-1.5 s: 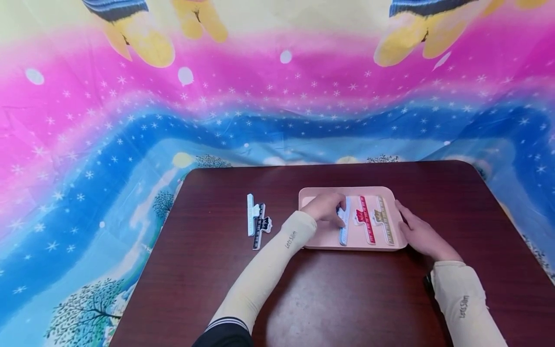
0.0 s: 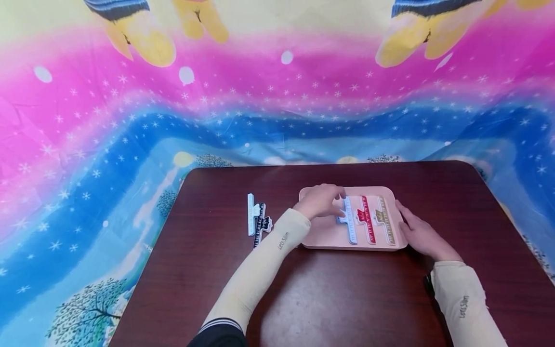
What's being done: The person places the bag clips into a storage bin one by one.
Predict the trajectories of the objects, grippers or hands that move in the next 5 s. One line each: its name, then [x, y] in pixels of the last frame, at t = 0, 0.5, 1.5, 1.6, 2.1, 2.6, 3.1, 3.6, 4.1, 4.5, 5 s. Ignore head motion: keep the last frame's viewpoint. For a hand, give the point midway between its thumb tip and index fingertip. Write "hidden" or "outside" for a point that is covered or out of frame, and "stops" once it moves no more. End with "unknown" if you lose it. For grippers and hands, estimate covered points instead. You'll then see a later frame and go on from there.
black piano bag clip: [261, 226] [261, 226] [261, 226] [261, 226] [261, 225] [265, 223] [267, 217] [272, 214] [278, 208] [278, 206] [270, 201]
left hand: [348, 207] [303, 202] [274, 222] [276, 226] [275, 225] [277, 223] [278, 215] [281, 208] [280, 209] [281, 204] [272, 197]

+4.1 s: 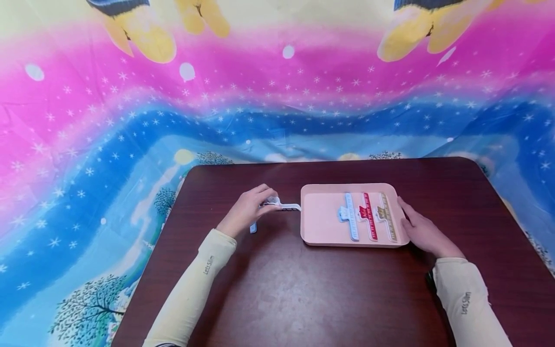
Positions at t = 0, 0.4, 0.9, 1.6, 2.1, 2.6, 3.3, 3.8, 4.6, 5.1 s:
black piano bag clip: [279, 205] [280, 203] [272, 198] [272, 197] [276, 195] [289, 195] [318, 198] [325, 202] [334, 210] [333, 216]
left hand: [282, 206] [282, 201] [274, 194] [274, 192] [277, 193] [292, 195] [321, 199] [330, 202] [340, 210] [335, 215]

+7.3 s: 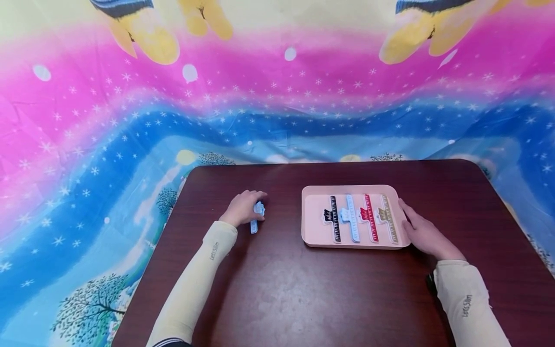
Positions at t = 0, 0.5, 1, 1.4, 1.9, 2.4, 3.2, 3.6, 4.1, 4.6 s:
pale whitish-blue bag clip: [255, 212] [257, 211] [265, 200] [272, 192] [273, 192] [271, 190] [274, 187] [279, 190] [294, 196] [307, 202]
left hand: [268, 207] [268, 208] [271, 197] [272, 192] [274, 189] [271, 186] [275, 188] [280, 190] [294, 196] [308, 201]

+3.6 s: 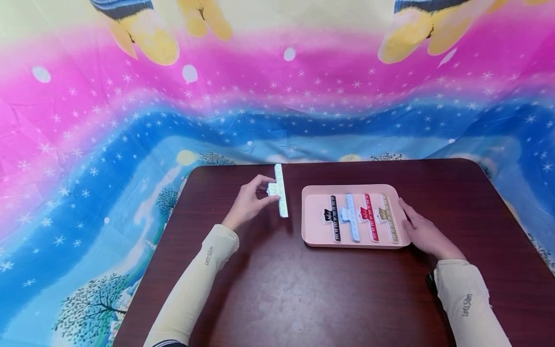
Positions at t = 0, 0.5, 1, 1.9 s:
pale whitish-blue bag clip: [279, 190] [293, 195] [307, 201] [314, 211]
left hand: [279, 190] [294, 196] [308, 201] [317, 210]

